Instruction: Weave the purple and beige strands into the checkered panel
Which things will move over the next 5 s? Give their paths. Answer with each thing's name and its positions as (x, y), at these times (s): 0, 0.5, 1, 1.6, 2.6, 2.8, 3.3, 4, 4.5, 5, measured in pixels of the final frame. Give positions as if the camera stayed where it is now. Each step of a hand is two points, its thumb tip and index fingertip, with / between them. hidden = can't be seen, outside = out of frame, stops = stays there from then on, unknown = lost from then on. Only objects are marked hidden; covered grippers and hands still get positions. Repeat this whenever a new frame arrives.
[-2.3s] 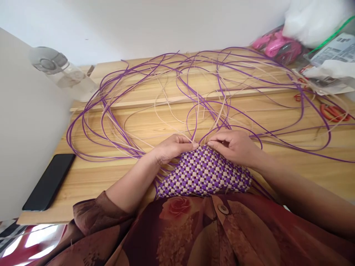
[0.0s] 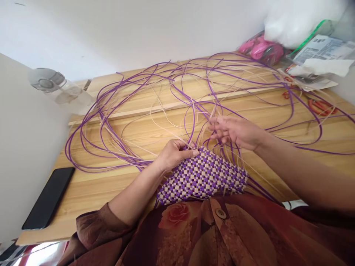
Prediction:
purple and beige checkered woven panel with loose strands: (202, 176) (201, 176) (200, 175) (200, 176) (197, 180) (195, 181) (199, 178) stops
left hand: (200, 153)/(198, 152) (199, 153)/(198, 154) (194, 153)/(194, 153) (196, 152)/(185, 149) (194, 148)/(188, 154) (196, 149)/(191, 152) (194, 146)/(184, 154) (197, 152)/(192, 151) (196, 149)/(192, 149) (197, 152)/(193, 149)

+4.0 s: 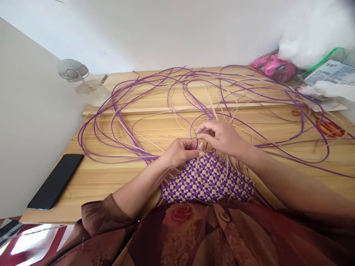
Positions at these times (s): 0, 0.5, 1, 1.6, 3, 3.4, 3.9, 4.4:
right hand: (201, 135)/(200, 136) (209, 147)/(203, 143) (205, 142)/(202, 140) (205, 140)/(204, 142) (215, 160)/(216, 161) (206, 180)/(208, 177) (216, 163)/(214, 166) (204, 149)/(208, 153)

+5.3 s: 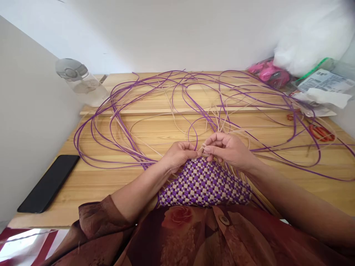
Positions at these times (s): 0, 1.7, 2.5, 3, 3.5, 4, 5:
left hand: (204, 153)/(196, 154) (204, 154)/(198, 155) (202, 152)/(199, 146) (200, 149)/(195, 152) (198, 149)/(193, 151) (195, 153)/(193, 151) (199, 150)/(195, 158)
right hand: (203, 148)/(205, 146) (196, 134)/(201, 132) (189, 145)/(188, 151) (237, 106)/(244, 107) unknown

